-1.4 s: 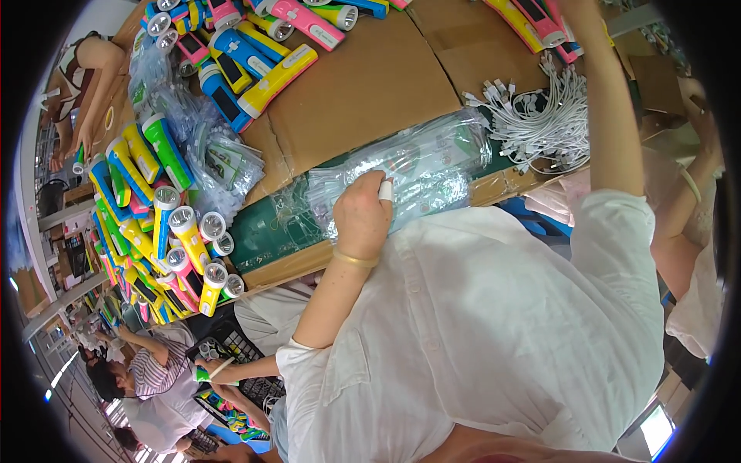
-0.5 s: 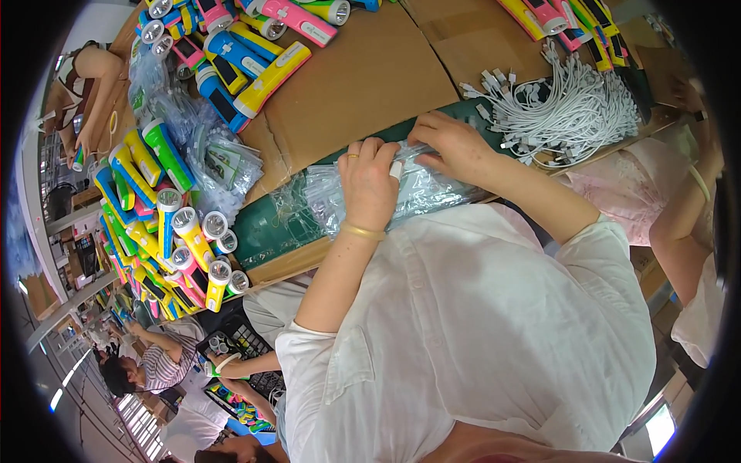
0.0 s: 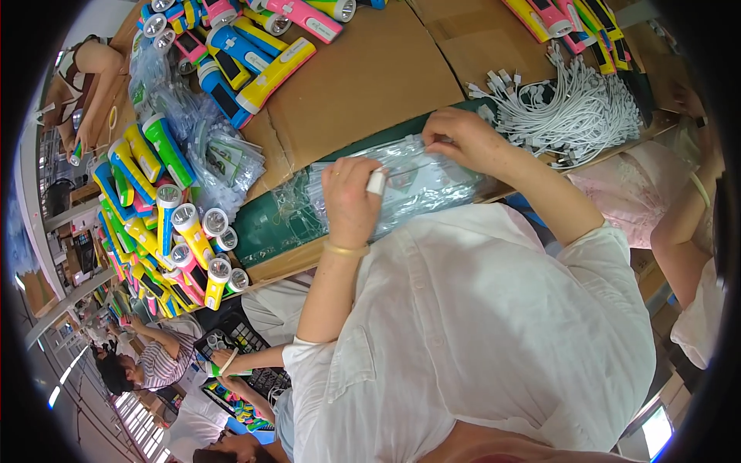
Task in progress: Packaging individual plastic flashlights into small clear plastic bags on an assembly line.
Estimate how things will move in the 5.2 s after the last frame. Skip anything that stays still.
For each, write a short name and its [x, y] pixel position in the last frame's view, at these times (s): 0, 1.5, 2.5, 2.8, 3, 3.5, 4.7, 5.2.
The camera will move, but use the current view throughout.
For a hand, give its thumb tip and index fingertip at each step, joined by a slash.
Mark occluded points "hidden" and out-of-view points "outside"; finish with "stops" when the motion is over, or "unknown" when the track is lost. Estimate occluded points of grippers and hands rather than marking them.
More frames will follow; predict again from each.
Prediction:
blue and yellow flashlight: [372, 2] [394, 29] [423, 184] [435, 176] [436, 175] [434, 177] [424, 187] [435, 178]
clear plastic bag: [415, 179] [417, 176] [417, 180] [432, 173] [432, 172] [430, 172] [416, 180] [422, 175]
white USB cable: hidden hidden hidden [532, 111] [528, 72] [460, 141] [423, 184] [429, 178]
left hand: [382, 174]/[381, 169] [397, 207]/[402, 201] [399, 198]/[398, 192] [397, 199]/[392, 191] [395, 197]/[389, 190] [396, 193]/[388, 186] [362, 206]/[358, 201] [348, 190]/[366, 183]
right hand: [429, 154]/[431, 145] [423, 53]/[415, 21] [448, 176]/[438, 159] [534, 114]/[535, 109] [547, 92]/[547, 86] [500, 142]/[509, 144] [438, 171]/[443, 161] [468, 142]/[468, 134]

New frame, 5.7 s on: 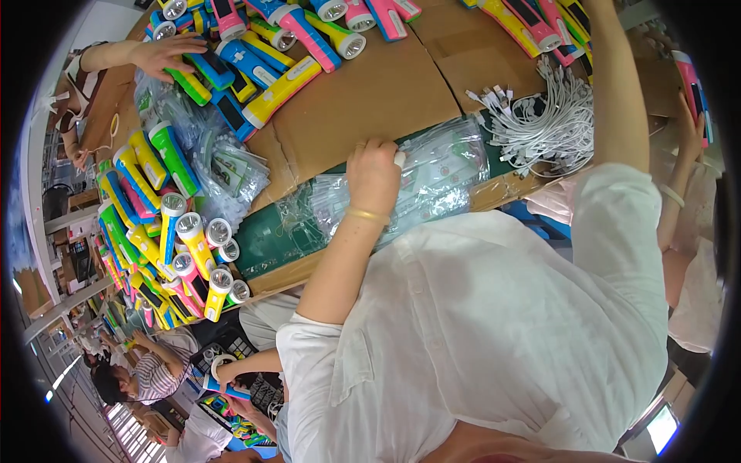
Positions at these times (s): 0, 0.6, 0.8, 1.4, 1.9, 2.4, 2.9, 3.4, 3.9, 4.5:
blue and pink flashlight: [386, 16] [386, 16] [386, 16] [386, 16] outside [427, 82] [454, 199] [465, 186] [461, 188] [447, 190]
clear plastic bag: [423, 174] [427, 186] [429, 183] [421, 196] [440, 176] [442, 186] [429, 191] [445, 183] stops
white USB cable: hidden hidden hidden hidden hidden hidden hidden [535, 129] [538, 83] [482, 171]
left hand: [401, 153]/[401, 144] [410, 161]/[414, 150] [395, 168]/[395, 161] [382, 189]/[383, 176] [398, 218]/[413, 204] [409, 211]/[417, 206] [409, 216]/[411, 209] [409, 208]/[407, 201] [408, 209]/[403, 202] [405, 205]/[401, 198]
right hand: outside [429, 150]/[427, 141] [436, 152]/[435, 146] [414, 176]/[406, 172] [395, 23]/outside [426, 115]/[412, 82] [469, 192]/[454, 179] [536, 133]/[540, 129] [549, 94]/[546, 86] [511, 149]/[517, 153]

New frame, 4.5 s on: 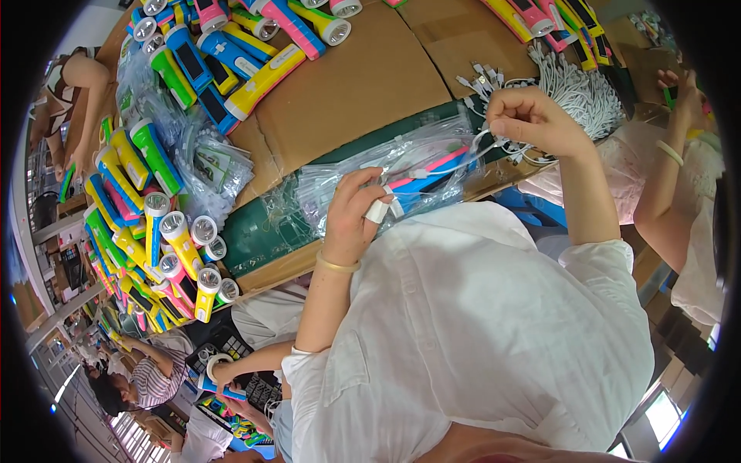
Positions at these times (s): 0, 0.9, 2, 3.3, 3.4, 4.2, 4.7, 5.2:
blue and pink flashlight: [426, 177] [414, 201] [442, 166] [418, 195] [427, 184] hidden hidden hidden
clear plastic bag: [421, 174] [400, 194] [426, 174] [410, 189] [413, 181] hidden hidden hidden
clear plastic bag: hidden hidden hidden hidden hidden [424, 165] [420, 180] [409, 184]
left hand: [389, 198]/[383, 192] [369, 200]/[367, 191] [426, 170]/[433, 153] [394, 198]/[401, 184] [382, 204]/[395, 187] [401, 150]/[403, 139] [402, 158]/[403, 148] [378, 176]/[372, 171]
right hand: [491, 130]/[498, 133] [385, 202]/[387, 186] [460, 150]/[450, 139] [418, 188]/[418, 176] [441, 169]/[441, 159] outside [423, 148]/[422, 140] [408, 162]/[392, 155]

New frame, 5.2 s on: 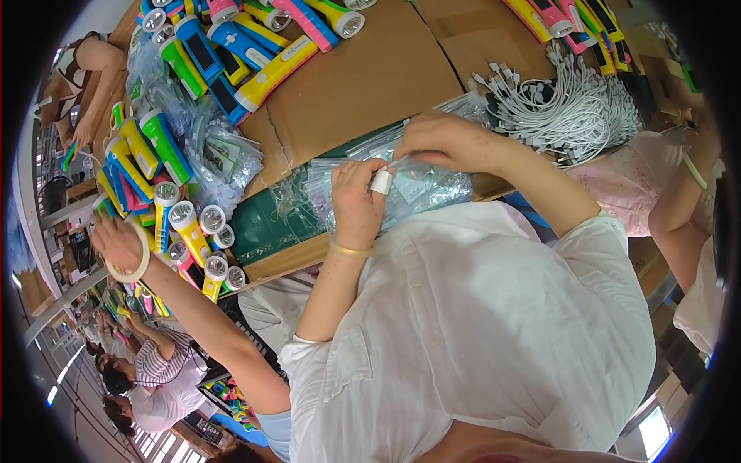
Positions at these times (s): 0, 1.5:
left hand: [388, 173]/[382, 167] [415, 216]/[420, 211]
right hand: [419, 160]/[404, 152] [310, 38]/[321, 8]

